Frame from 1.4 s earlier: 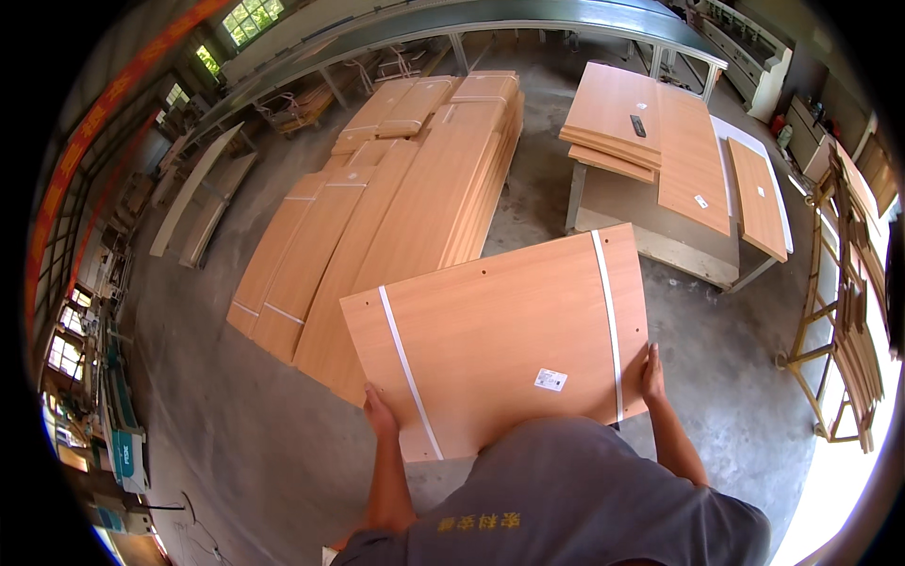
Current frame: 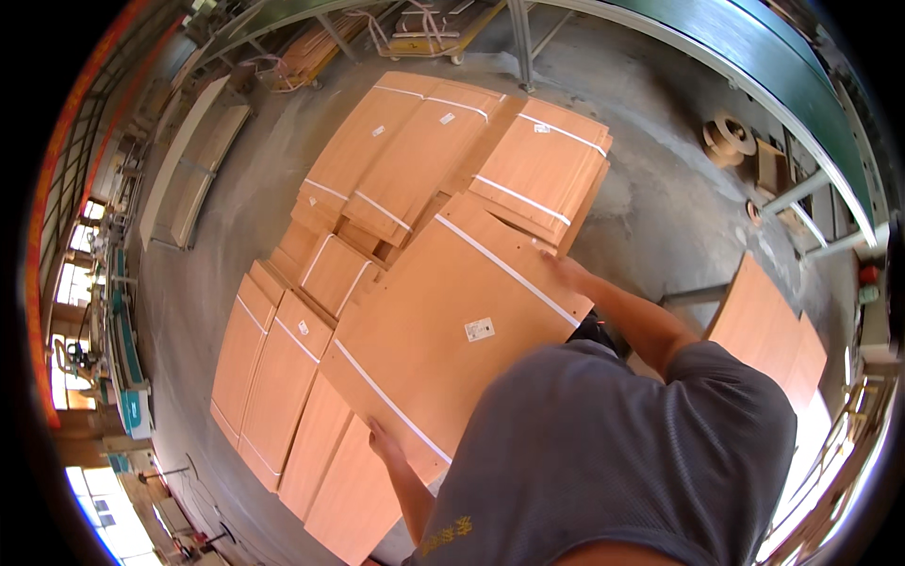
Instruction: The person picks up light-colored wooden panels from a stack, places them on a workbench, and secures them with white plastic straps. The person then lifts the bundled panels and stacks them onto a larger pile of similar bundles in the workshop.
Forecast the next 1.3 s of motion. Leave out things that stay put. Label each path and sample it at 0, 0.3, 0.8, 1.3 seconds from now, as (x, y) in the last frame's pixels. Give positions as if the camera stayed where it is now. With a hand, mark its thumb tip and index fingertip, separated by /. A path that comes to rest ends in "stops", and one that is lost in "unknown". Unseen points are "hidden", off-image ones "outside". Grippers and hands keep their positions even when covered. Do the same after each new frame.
strapped bundle of wooden panels: (452, 333) (518, 290) (558, 194) (540, 161)
left hand: (369, 418)/(382, 419) (441, 384)/(454, 392) (518, 263)/(522, 286) (574, 202)/(540, 197)
right hand: (542, 250)/(548, 266) (582, 204)/(595, 224) (604, 123)/(619, 133) (585, 115)/(586, 115)

